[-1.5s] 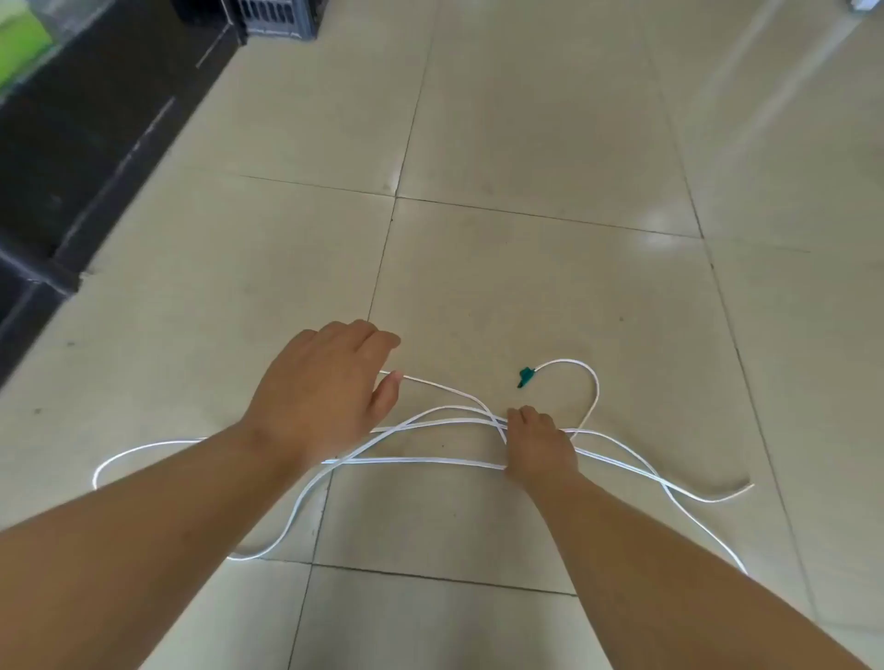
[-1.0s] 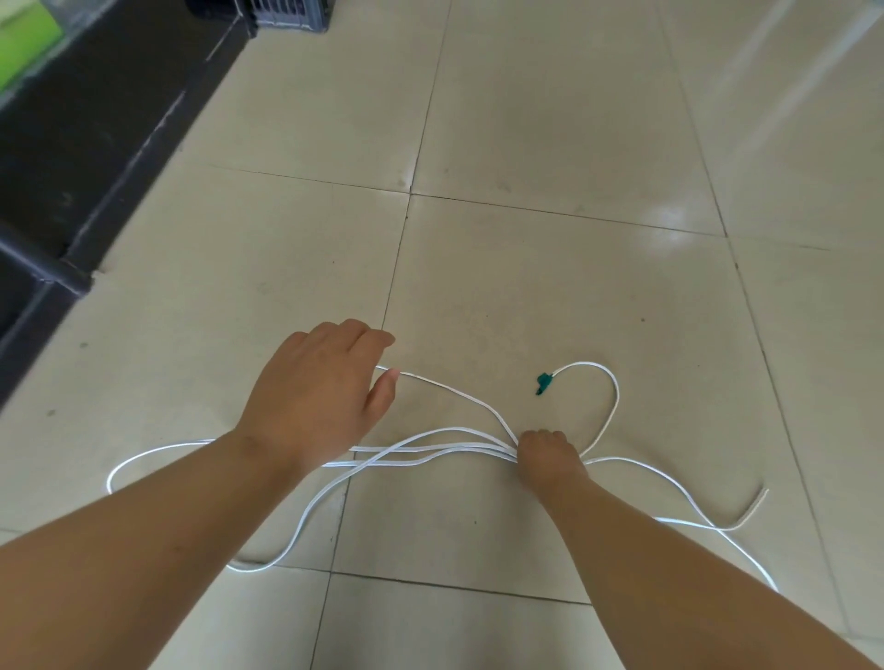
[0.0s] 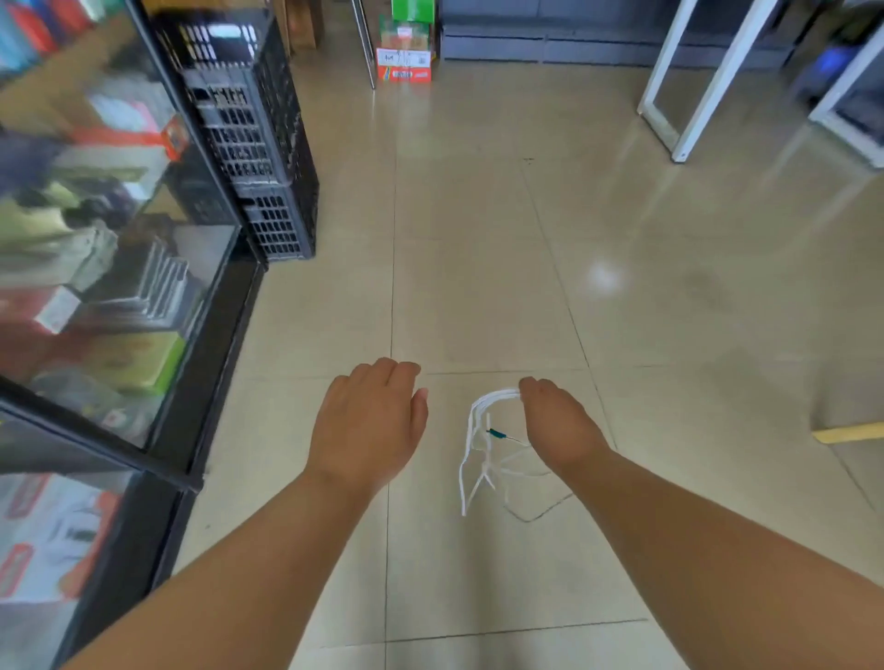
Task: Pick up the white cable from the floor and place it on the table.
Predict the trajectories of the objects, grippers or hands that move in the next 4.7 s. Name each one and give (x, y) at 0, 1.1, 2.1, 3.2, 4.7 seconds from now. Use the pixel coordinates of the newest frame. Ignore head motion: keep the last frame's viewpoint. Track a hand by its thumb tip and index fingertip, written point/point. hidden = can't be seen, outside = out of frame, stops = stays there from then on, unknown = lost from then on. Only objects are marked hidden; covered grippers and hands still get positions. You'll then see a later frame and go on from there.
white cable with green connector: (488, 456) outside outside outside outside
left hand: (415, 392)/(405, 389) outside outside outside outside
right hand: (548, 409)/(526, 394) outside outside outside outside

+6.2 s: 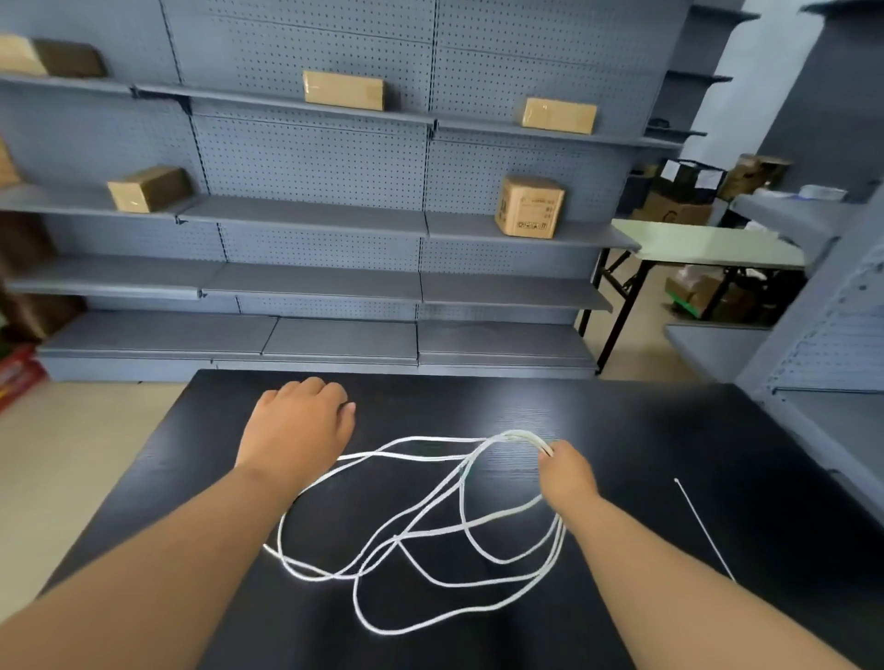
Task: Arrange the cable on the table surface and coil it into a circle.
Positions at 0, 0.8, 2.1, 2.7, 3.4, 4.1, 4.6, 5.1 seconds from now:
white cable with green connector: (435, 528) (461, 536) (434, 552) (435, 533) (494, 416) (403, 366) (394, 361) (392, 353)
left hand: (348, 397)/(342, 397) (420, 420)/(410, 421) (412, 431)/(405, 433) (404, 423)/(398, 424) (447, 307)/(433, 294) (413, 199)/(417, 211) (437, 204)/(436, 212) (389, 260)/(389, 273)
right hand: (546, 454)/(544, 462) (553, 474)/(551, 472) (510, 490)/(495, 485) (506, 455)/(492, 449) (508, 223)/(506, 236) (555, 205)/(549, 203) (483, 208)/(474, 214) (487, 208)/(480, 217)

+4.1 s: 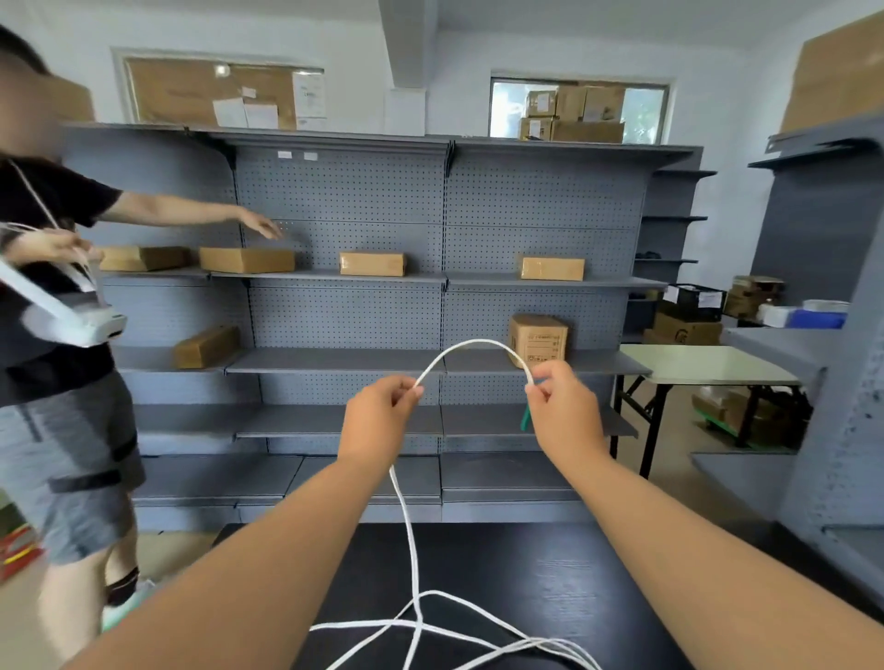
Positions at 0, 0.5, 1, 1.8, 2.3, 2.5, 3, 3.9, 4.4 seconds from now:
white cable with green connector: (412, 532) (404, 527) (402, 520) (393, 476) (393, 472) (391, 472) (404, 488) (419, 464) (438, 441)
left hand: (418, 384)/(422, 393) (437, 388)/(437, 392) (400, 431)/(400, 444) (394, 404)/(406, 401) (388, 381)/(404, 379) (388, 383)/(407, 379) (421, 389)/(418, 394) (417, 408)/(415, 409) (429, 409)/(427, 411)
right hand: (533, 381)/(528, 379) (473, 390)/(468, 392) (476, 390)/(473, 395) (509, 363)/(500, 371) (492, 387)/(485, 391) (485, 398)/(478, 407) (449, 381)/(449, 350) (472, 363)/(480, 384) (508, 341)/(511, 358)

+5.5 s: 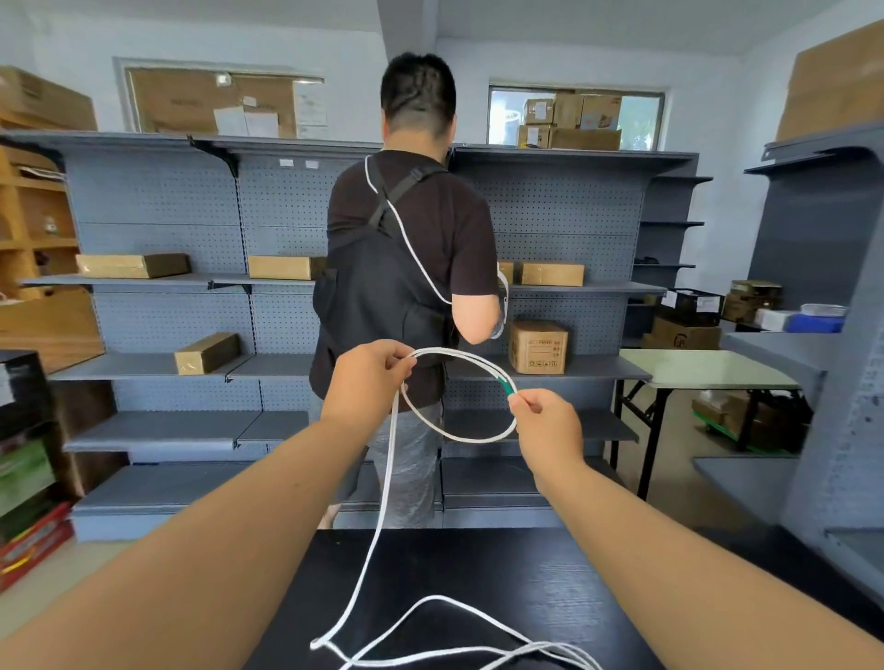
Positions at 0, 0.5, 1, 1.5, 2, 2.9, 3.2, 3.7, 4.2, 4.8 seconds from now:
white cable with green connector: (439, 431) (441, 462) (447, 465) (452, 458) (442, 467) (441, 488) (438, 481) (432, 458) stops
left hand: (409, 356)/(416, 363) (421, 362)/(424, 370) (438, 380)/(439, 391) (439, 384)/(448, 400) (436, 382)/(441, 388) (449, 418)/(447, 429) (446, 429)/(446, 433) (426, 390)/(428, 389) (426, 395)/(428, 394) (421, 388)/(426, 389)
right hand: (519, 392)/(511, 396) (482, 378)/(485, 363) (479, 383)/(470, 402) (484, 371)/(480, 392) (492, 379)/(483, 390) (481, 367)/(480, 389) (504, 358)/(501, 377) (517, 382)/(502, 390) (514, 380)/(503, 381) (512, 383)/(500, 390)

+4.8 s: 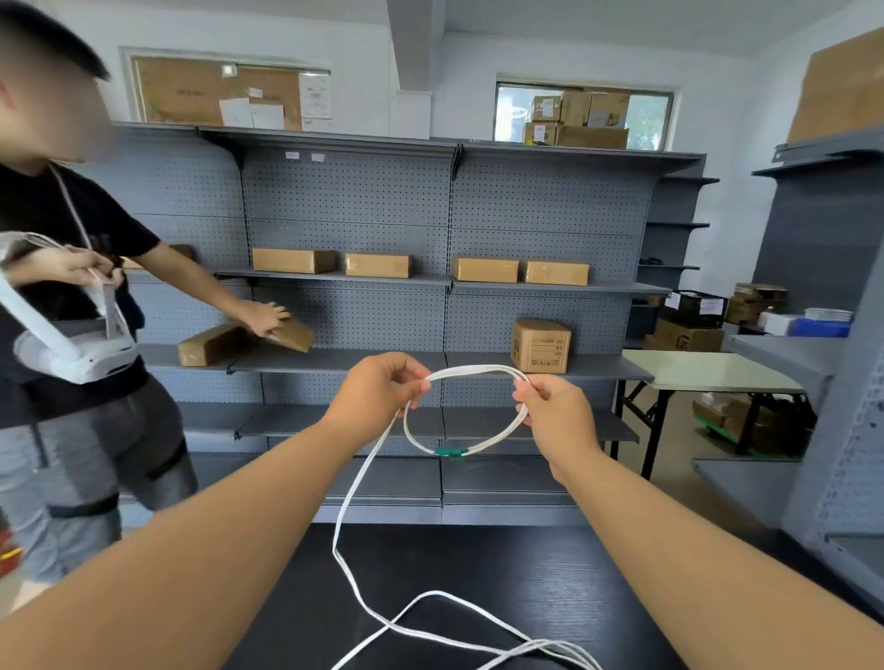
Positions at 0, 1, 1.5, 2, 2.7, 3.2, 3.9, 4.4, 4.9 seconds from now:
white cable with green connector: (435, 453) (441, 471) (453, 459) (458, 451) (462, 451) (454, 445) (453, 453) (446, 482) (454, 493)
left hand: (427, 384)/(432, 384) (442, 390)/(442, 392) (433, 430)/(431, 441) (442, 407)/(441, 418) (459, 425)/(455, 406) (436, 384)/(425, 377) (437, 382)/(434, 379) (442, 381)/(444, 378) (452, 393)/(444, 393)
right hand: (518, 381)/(507, 388) (481, 390)/(476, 394) (506, 377)/(499, 387) (519, 375)/(514, 391) (526, 375)/(515, 395) (508, 382)/(499, 396) (485, 360)/(469, 365) (475, 378)/(466, 368) (480, 383)/(477, 393)

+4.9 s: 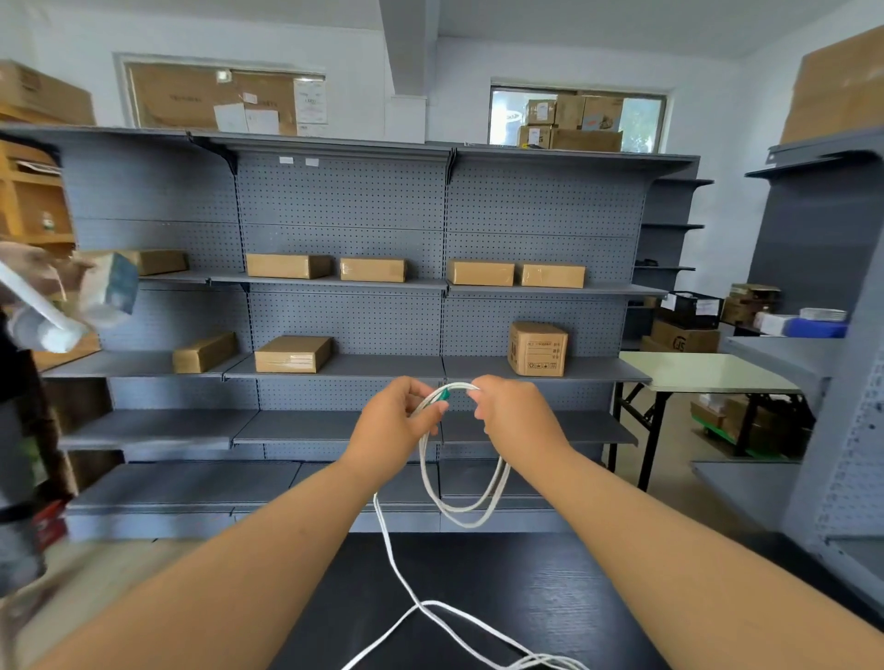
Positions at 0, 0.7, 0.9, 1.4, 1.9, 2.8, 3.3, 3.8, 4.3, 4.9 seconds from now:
white cable with green connector: (449, 504) (440, 514) (444, 515) (453, 498) (448, 480) (448, 495) (454, 497) (454, 492) (464, 504) (466, 492)
left hand: (445, 401)/(437, 402) (450, 408)/(444, 409) (453, 406)/(447, 404) (457, 424)/(450, 423) (437, 399)/(440, 408) (450, 418)/(448, 416) (444, 427)/(438, 434) (455, 404)/(439, 420) (452, 444)/(450, 449) (448, 422)/(453, 443)
right hand: (475, 390)/(471, 401) (460, 391)/(453, 395) (464, 385)/(459, 396) (487, 371)/(478, 382) (512, 381)/(499, 388) (481, 408)/(486, 417) (503, 413)/(503, 423) (489, 419)/(480, 402) (491, 415)/(487, 418) (509, 403)/(511, 419)

